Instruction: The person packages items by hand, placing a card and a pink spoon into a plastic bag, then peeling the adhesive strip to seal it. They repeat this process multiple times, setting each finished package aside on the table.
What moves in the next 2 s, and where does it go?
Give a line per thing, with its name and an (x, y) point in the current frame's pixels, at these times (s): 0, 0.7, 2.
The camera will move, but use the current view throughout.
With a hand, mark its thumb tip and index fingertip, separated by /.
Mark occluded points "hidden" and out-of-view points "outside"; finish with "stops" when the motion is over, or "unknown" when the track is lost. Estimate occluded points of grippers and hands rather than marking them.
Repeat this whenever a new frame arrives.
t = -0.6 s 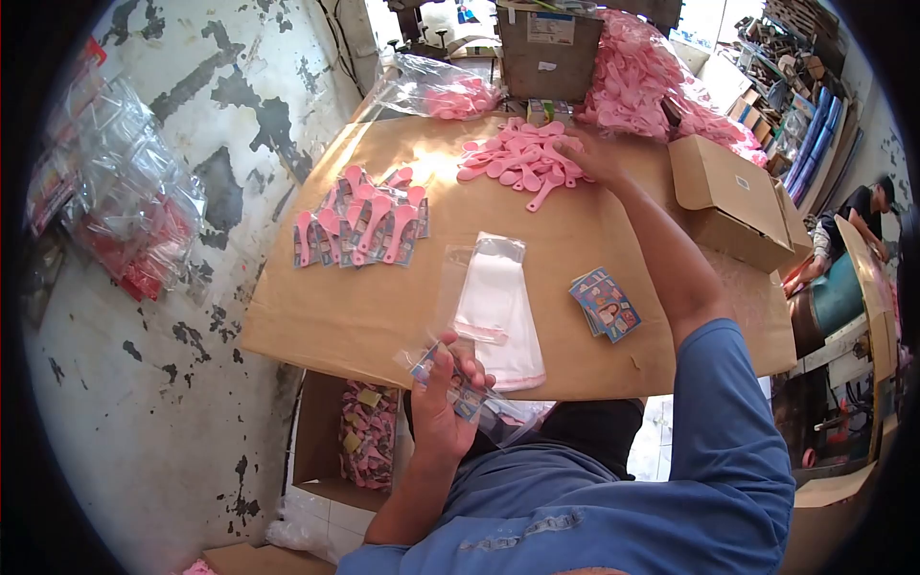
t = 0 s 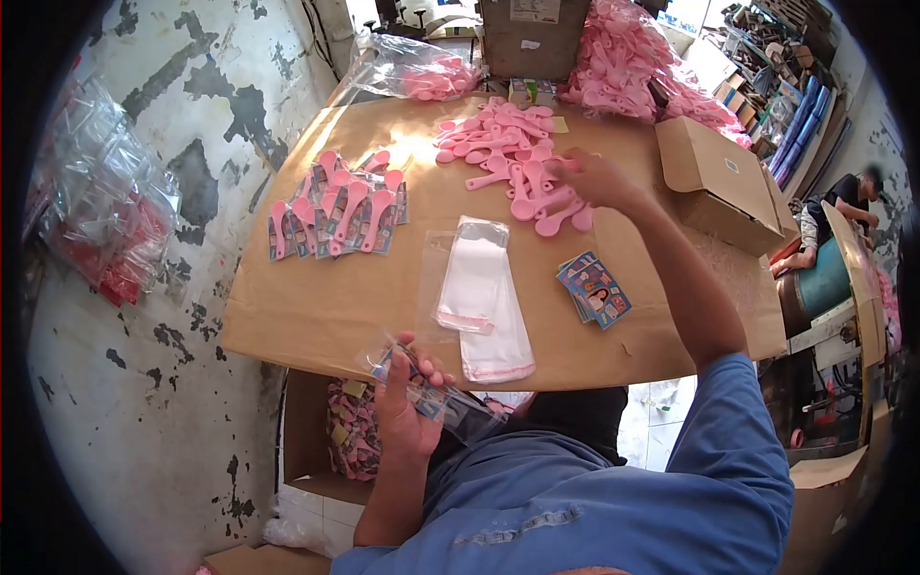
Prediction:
clear plastic bag with card: (436, 395) (453, 398) (516, 317)
pink spoon: (540, 203) (537, 219) (492, 296)
handful of pink spoons: (549, 190) (563, 228) (563, 228)
left hand: (394, 356)/(410, 333) (405, 350)/(424, 328) (466, 273)/(498, 255)
right hand: (550, 165)/(565, 161) (561, 219)/(560, 208) (535, 337)/(547, 317)

